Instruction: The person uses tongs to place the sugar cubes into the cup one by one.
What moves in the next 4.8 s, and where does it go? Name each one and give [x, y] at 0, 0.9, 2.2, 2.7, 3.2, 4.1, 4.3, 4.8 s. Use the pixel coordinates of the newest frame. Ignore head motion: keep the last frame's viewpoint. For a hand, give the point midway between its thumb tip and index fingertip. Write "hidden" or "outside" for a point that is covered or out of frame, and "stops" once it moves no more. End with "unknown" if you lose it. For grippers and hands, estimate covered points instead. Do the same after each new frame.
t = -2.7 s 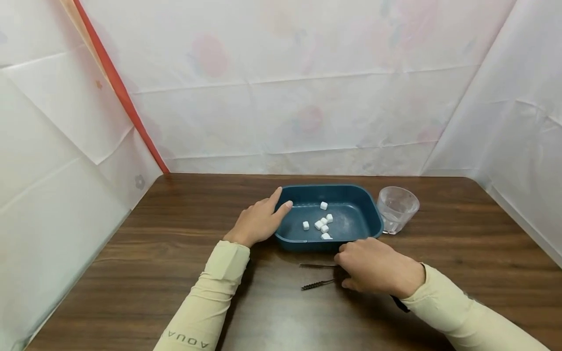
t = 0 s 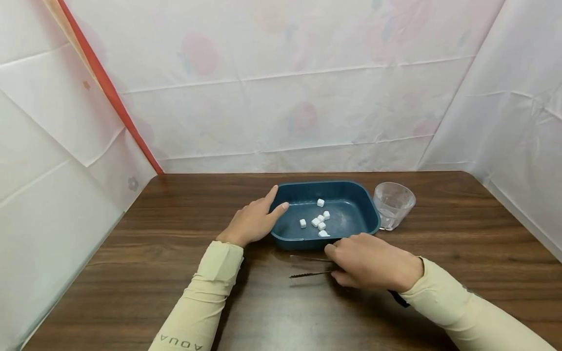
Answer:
metal tongs: [328, 266] [326, 248] [328, 238] [335, 229] [345, 217] [348, 220] stops
right hand: [331, 271] [327, 252] [323, 244] [329, 234] [338, 222] [342, 225] stops

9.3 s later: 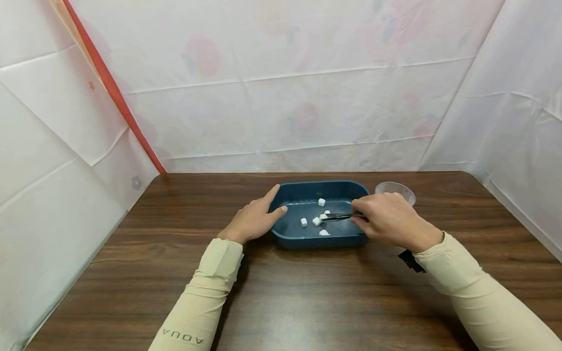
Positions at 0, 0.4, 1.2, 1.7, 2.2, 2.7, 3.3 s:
metal tongs: [351, 215] [352, 214] [357, 208] [359, 206] [363, 202] [365, 200] [373, 191]
white sugar cube: [323, 216] [324, 214] [329, 207] [331, 205] [333, 201] [335, 197] [344, 185]
right hand: [347, 222] [348, 220] [354, 214] [357, 213] [360, 209] [365, 207] [372, 196]

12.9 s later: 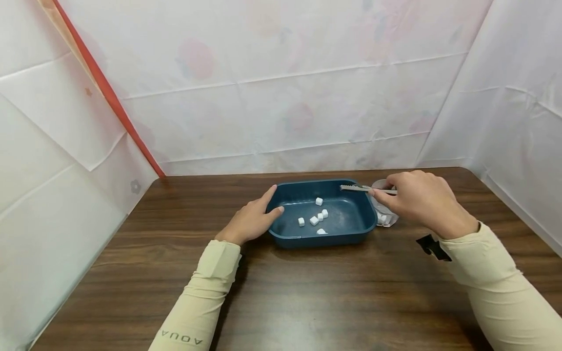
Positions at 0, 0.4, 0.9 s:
metal tongs: [374, 190] [366, 194] [363, 196]
right hand: [371, 193] [362, 198] [360, 200]

